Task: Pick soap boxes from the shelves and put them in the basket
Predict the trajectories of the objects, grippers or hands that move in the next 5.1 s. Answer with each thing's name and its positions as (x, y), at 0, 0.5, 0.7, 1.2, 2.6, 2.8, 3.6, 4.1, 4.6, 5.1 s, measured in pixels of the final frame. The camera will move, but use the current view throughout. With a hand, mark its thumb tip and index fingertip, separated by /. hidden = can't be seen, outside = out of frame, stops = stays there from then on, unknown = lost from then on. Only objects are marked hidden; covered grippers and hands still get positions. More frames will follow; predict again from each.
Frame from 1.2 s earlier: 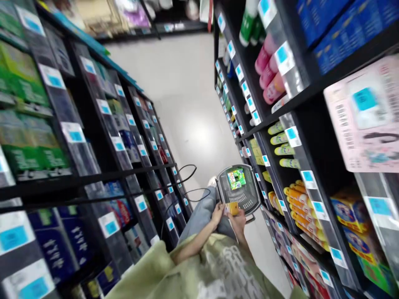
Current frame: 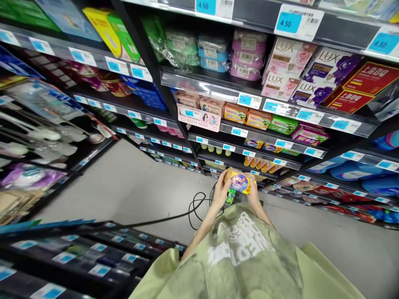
yellow OMO soap pack: (239, 182) (231, 188) (229, 194) (234, 201) (274, 151) hidden hidden hidden hidden hidden
left hand: (230, 179)/(229, 170) (220, 179)/(222, 176) (210, 185)/(220, 181) unknown
right hand: (250, 178)/(245, 175) (237, 189)/(236, 182) (231, 200)/(238, 185) (241, 198)/(245, 187) (278, 150)/(280, 150) (277, 148)/(279, 148) (280, 149)/(281, 146) (277, 150)/(277, 151) stops

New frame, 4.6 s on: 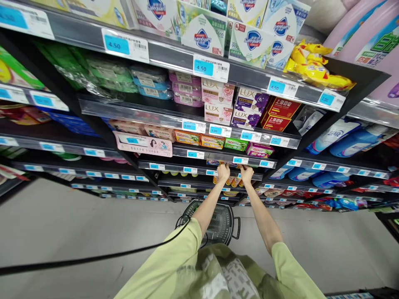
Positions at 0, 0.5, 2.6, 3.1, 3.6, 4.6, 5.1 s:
orange, white and teal soap pack: hidden hidden hidden hidden (176, 214) (180, 222) (156, 236)
right hand: (240, 164)/(239, 164) (241, 164)/(240, 166) (235, 166)/(237, 169) (238, 176)/(243, 175) unknown

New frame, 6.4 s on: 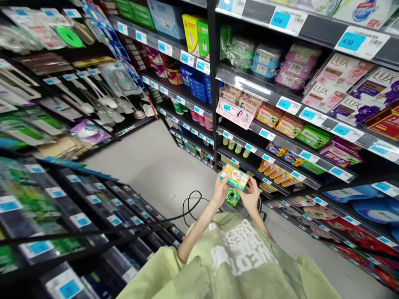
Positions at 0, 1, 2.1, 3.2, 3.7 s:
orange, white and teal soap pack: (234, 177) (233, 178) (234, 181) (227, 182) (224, 178)
left hand: (228, 176)/(228, 170) (226, 175)/(229, 172) (232, 176)/(232, 172) (226, 175)/(227, 172) (234, 182)/(223, 171)
right hand: (236, 187)/(246, 176) (235, 188)/(245, 177) (235, 188)/(249, 176) (228, 191)/(232, 180) (227, 191)/(234, 178)

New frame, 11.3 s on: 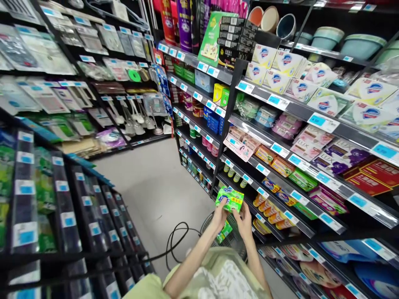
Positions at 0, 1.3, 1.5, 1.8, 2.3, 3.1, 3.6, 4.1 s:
green Tide soap pack: (229, 199) (239, 213) (220, 201) (199, 190) (204, 186) (203, 185) (197, 187) (200, 187)
left hand: (225, 197)/(230, 197) (233, 206)/(231, 202) (215, 190)/(215, 190) (197, 181)/(197, 182) (199, 176)/(201, 178) (199, 175)/(202, 178) (200, 197)/(196, 195) (195, 179)/(199, 182)
right hand: (233, 210)/(240, 198) (247, 215)/(242, 213) (218, 206)/(224, 203) (198, 193)/(205, 193) (210, 185)/(210, 187) (202, 193)/(209, 179) (194, 201)/(183, 193) (196, 200)/(194, 190)

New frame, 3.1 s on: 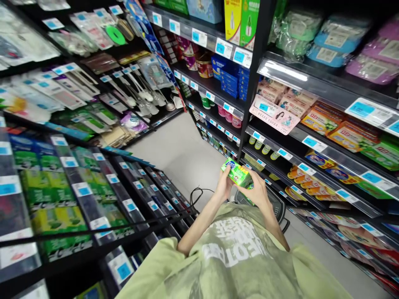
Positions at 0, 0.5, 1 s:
left hand: (231, 164)/(233, 164) (237, 190)/(231, 184) (226, 169)/(231, 169)
right hand: (238, 183)/(243, 167) (231, 196)/(218, 190) (233, 194)/(230, 185)

